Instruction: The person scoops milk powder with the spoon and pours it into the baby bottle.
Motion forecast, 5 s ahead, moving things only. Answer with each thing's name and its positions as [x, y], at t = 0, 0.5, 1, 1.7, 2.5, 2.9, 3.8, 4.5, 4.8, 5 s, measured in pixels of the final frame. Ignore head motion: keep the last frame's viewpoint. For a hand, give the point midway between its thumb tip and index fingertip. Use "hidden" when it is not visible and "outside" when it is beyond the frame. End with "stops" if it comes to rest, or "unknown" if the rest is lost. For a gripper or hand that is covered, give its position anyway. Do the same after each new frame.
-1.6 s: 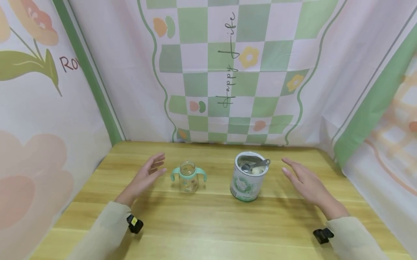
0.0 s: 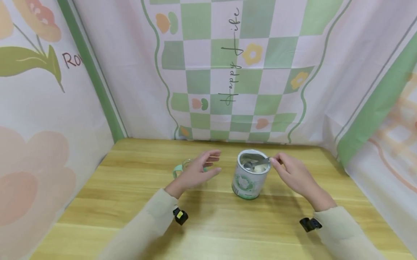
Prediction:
left hand: [230, 160] [247, 164] [255, 161] [262, 164] stops
right hand: [279, 162] [278, 161] [277, 162] [275, 162] [266, 164] [263, 165] [266, 162] [274, 161] stops

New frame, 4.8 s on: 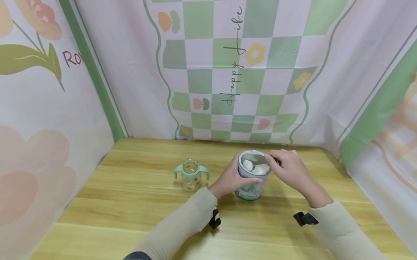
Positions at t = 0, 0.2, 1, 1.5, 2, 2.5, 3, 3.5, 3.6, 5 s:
metal measuring spoon: [257, 162] [258, 162] [263, 165] [263, 165] [263, 161] [263, 159] [260, 159] [256, 155] [254, 155] [220, 154]
left hand: [264, 165] [264, 165] [264, 165] [263, 165] [263, 165] [257, 161] [253, 161] [240, 154] [237, 153] [203, 165]
right hand: [276, 162] [278, 162] [285, 164] [285, 164] [287, 161] [286, 159] [285, 158] [279, 156] [277, 155] [243, 155]

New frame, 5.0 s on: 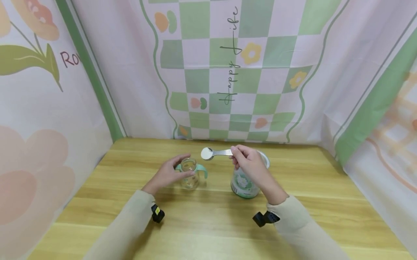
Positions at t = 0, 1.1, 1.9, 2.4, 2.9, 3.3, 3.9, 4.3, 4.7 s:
metal measuring spoon: [218, 152] [199, 152] [197, 159] [194, 164] [194, 164] [194, 165] [196, 165] [198, 160] [199, 159]
right hand: [240, 153] [217, 153] [212, 159] [209, 165] [211, 170] [212, 171] [212, 169] [214, 166] [216, 162]

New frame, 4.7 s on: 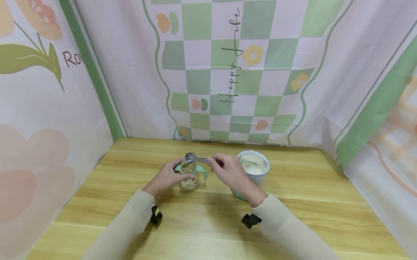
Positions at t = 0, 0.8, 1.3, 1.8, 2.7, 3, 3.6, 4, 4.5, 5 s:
metal measuring spoon: [199, 160] [216, 155] [233, 153] [247, 152] [259, 160] [258, 161] [257, 163] [255, 165] [250, 168] [250, 167]
left hand: [199, 167] [202, 168] [202, 166] [208, 160] [237, 161] [245, 163] [257, 163] [261, 165] stops
right hand: [216, 163] [236, 158] [256, 156] [269, 155] [279, 162] [276, 162] [272, 162] [270, 165] [266, 168] [263, 166]

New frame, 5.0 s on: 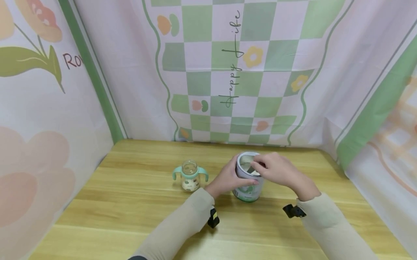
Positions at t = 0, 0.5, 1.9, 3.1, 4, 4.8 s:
metal measuring spoon: [251, 168] [254, 167] [259, 163] [262, 163] [261, 159] [254, 155]
left hand: [262, 167] [262, 167] [262, 167] [261, 167] [250, 162] [230, 156]
right hand: [265, 167] [270, 165] [282, 162] [284, 161] [284, 159] [279, 155]

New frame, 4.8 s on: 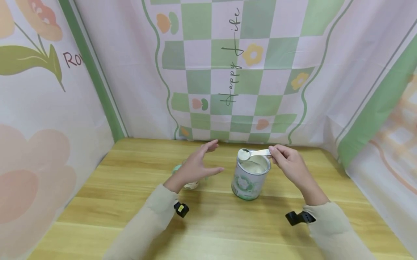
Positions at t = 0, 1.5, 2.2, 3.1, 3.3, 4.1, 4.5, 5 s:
metal measuring spoon: [254, 153] [226, 154] [210, 152] [198, 157] [198, 160] [195, 165] stops
left hand: [229, 154] [202, 167] stops
right hand: [279, 153] [249, 153] [231, 150] [216, 157] [214, 160] [210, 171] stops

